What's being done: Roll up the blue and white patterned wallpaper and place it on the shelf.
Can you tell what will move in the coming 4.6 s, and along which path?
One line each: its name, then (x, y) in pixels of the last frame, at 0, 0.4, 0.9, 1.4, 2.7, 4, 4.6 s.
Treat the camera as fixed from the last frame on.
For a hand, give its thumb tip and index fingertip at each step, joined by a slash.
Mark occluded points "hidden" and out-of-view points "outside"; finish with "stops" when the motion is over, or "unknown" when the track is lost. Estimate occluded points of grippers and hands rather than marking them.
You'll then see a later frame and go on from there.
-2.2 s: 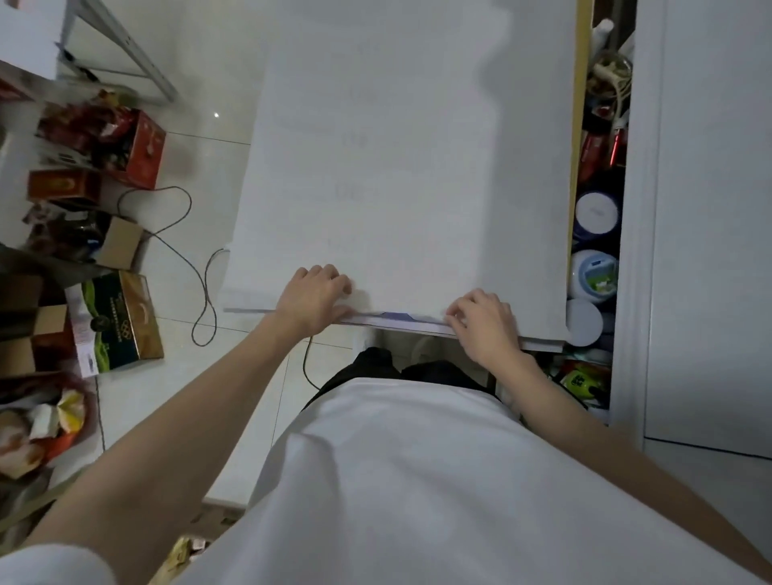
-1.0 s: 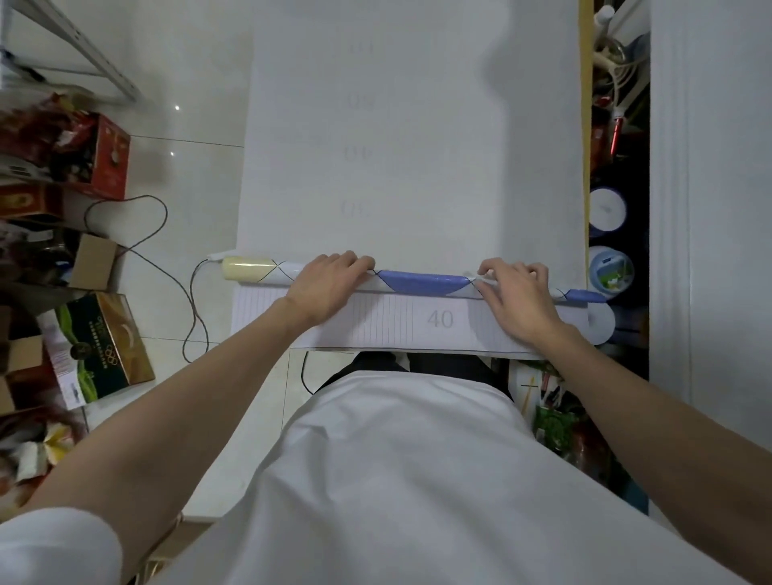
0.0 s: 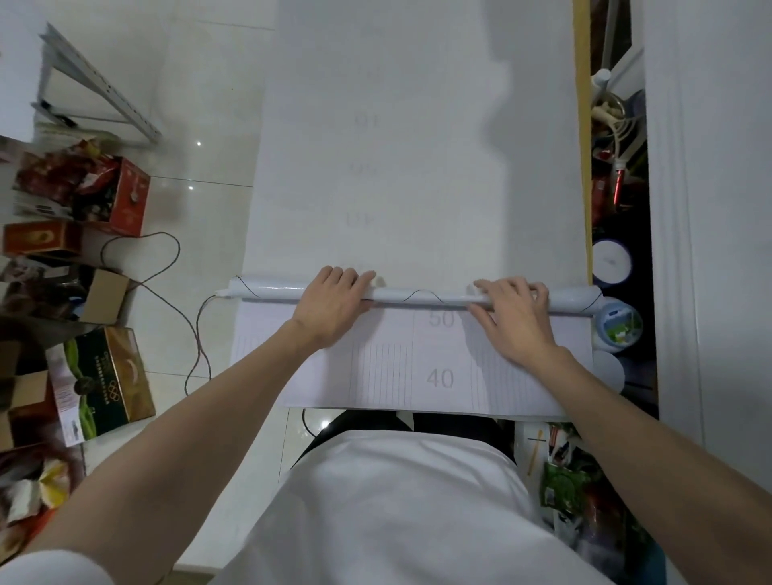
blue and white patterned wallpaper: (414, 293) (419, 286) (418, 277) (419, 271) (418, 281) stops
left hand: (369, 300)/(364, 276) (377, 297)/(374, 267) (374, 283)/(365, 264) (374, 273)/(365, 260) (378, 276)/(371, 260) (376, 290)/(366, 267) (374, 283)/(365, 263)
right hand: (474, 304)/(482, 288) (471, 308)/(486, 277) (479, 291)/(488, 268) (483, 276)/(493, 259) (486, 284)/(495, 267) (480, 293)/(489, 277) (487, 294)/(498, 274)

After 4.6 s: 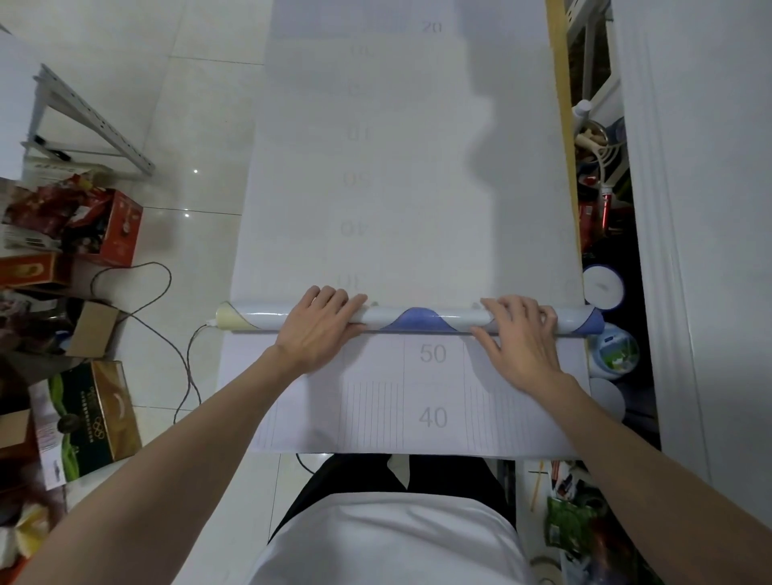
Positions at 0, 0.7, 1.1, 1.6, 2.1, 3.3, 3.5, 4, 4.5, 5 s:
blue and white patterned wallpaper: (410, 318) (409, 316) (410, 310) (408, 307) (410, 305) (402, 302) (401, 301) (400, 297) (403, 306) (405, 304)
left hand: (362, 319)/(353, 297) (366, 330)/(356, 301) (364, 307)/(343, 295) (364, 306)/(345, 293) (360, 299)/(343, 289) (370, 317)/(350, 287) (368, 315)/(349, 282) (357, 295)/(343, 283) (361, 305)/(346, 293) (361, 316)/(345, 287)
right hand: (478, 327)/(489, 305) (473, 333)/(485, 304) (477, 319)/(493, 299) (481, 315)/(499, 294) (479, 310)/(497, 292) (463, 316)/(474, 291) (466, 311)/(473, 297) (464, 306)/(477, 285) (474, 312)/(484, 293) (474, 320)/(488, 294)

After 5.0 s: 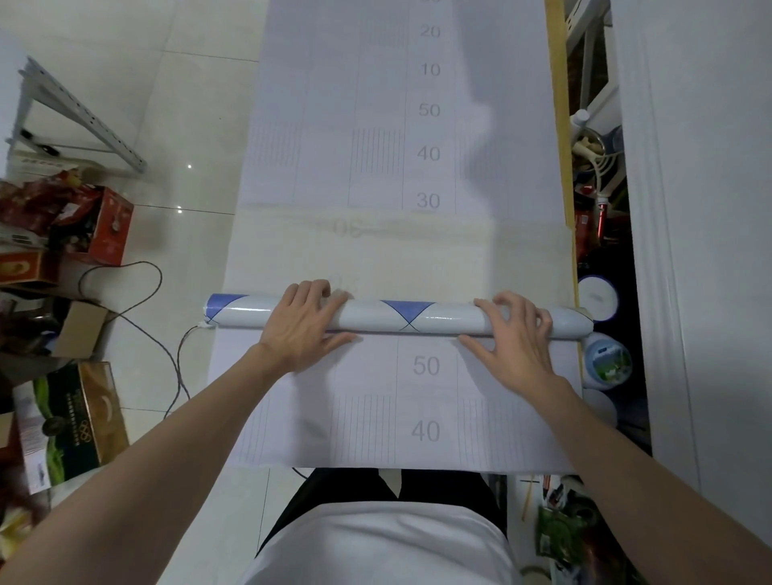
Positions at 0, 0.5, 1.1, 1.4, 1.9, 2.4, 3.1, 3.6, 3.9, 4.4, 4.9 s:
blue and white patterned wallpaper: (398, 316) (398, 322) (398, 319) (398, 318) (401, 311) (403, 322) (553, 480) outside outside outside outside
left hand: (354, 328)/(338, 298) (350, 317)/(336, 301) (353, 331)/(339, 303) (356, 337)/(345, 302) (343, 324)/(341, 295) (311, 362)/(316, 329) outside outside outside outside outside
right hand: (468, 333)/(482, 306) (473, 331)/(484, 310) (465, 340)/(479, 311) (463, 339)/(475, 306) (462, 325)/(460, 305) (469, 390)/(471, 349) outside outside outside outside outside

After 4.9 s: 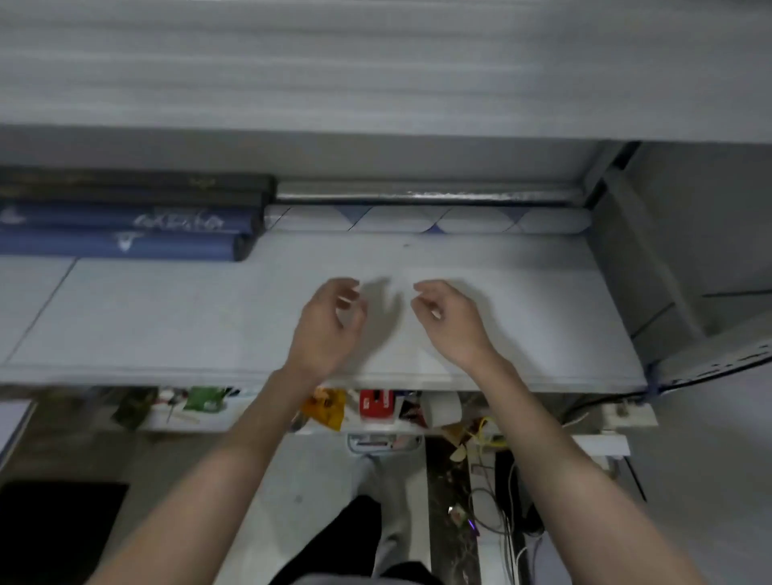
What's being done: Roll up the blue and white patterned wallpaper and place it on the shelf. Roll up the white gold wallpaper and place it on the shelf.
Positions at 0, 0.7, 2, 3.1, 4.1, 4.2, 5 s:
white and gold checkered wallpaper: (11, 422) (11, 422) outside outside outside outside outside
left hand: (363, 302)/(358, 289) (54, 548)/(69, 546) outside outside outside outside outside
right hand: (415, 303)/(413, 291) (201, 470)/(195, 466) outside outside outside outside outside

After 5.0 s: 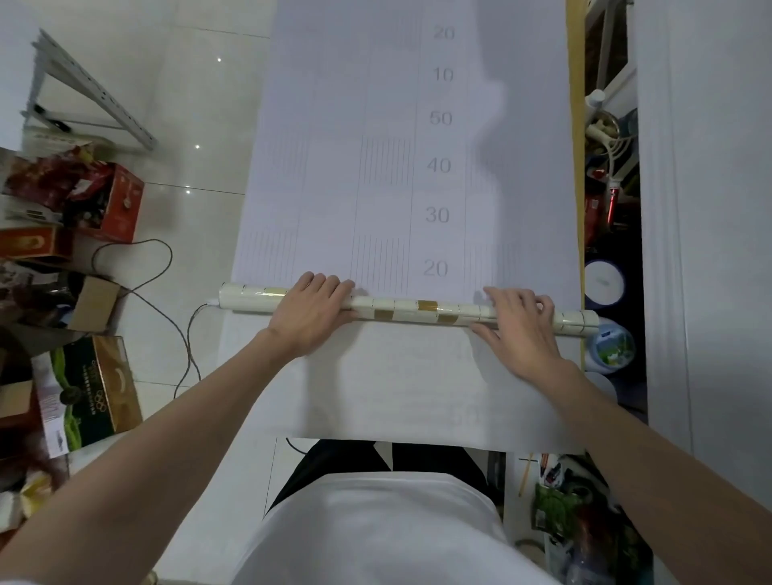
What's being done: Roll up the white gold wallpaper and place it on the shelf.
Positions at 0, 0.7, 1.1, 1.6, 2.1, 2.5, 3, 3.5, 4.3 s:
white and gold checkered wallpaper: (408, 310) (407, 301) (403, 293) (403, 290) (402, 286) (404, 282) (403, 288) stops
left hand: (353, 308)/(344, 289) (361, 312)/(344, 283) (355, 297)/(347, 274) (351, 288)/(342, 274) (354, 294)/(344, 264) (350, 293)/(339, 267) (355, 289)/(342, 268) (354, 284)/(343, 270) (356, 297)/(344, 277)
right hand: (474, 323)/(488, 296) (475, 318)/(484, 291) (471, 308)/(483, 285) (474, 295)/(483, 279) (471, 297)/(487, 280) (470, 299)/(484, 278) (469, 296)/(481, 276) (475, 291)/(478, 280) (464, 297)/(471, 287)

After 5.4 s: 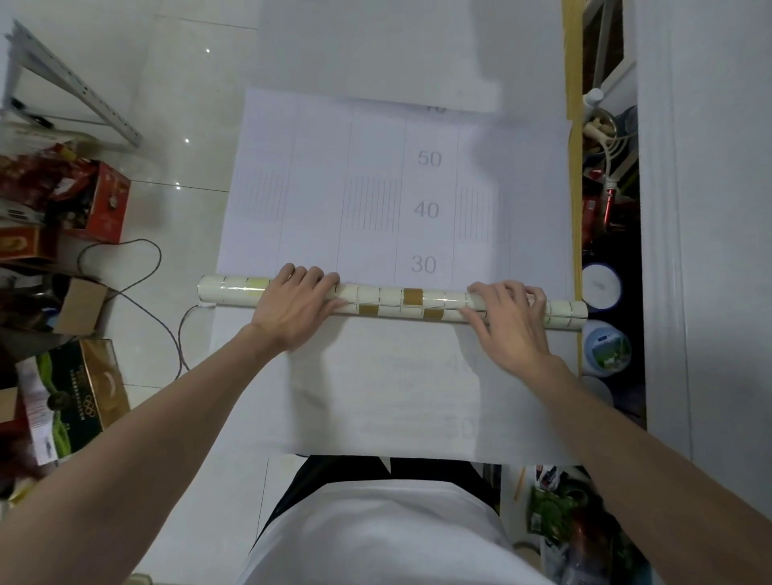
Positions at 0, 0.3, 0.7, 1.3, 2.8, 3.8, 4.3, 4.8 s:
white and gold checkered wallpaper: (393, 300) (393, 301) (392, 302) (391, 301) (396, 300) (387, 319) (355, 510) outside
left hand: (344, 297)/(327, 281) (342, 304)/(328, 281) (342, 301)/(328, 280) (346, 312)/(332, 278) (345, 307)/(333, 277) (321, 338)/(309, 312) (262, 501)/(273, 464) outside
right hand: (466, 308)/(475, 291) (463, 311)/(476, 289) (465, 311)/(476, 290) (459, 322)/(473, 293) (459, 319)/(479, 288) (449, 328)/(453, 304) (423, 564)/(428, 519) outside

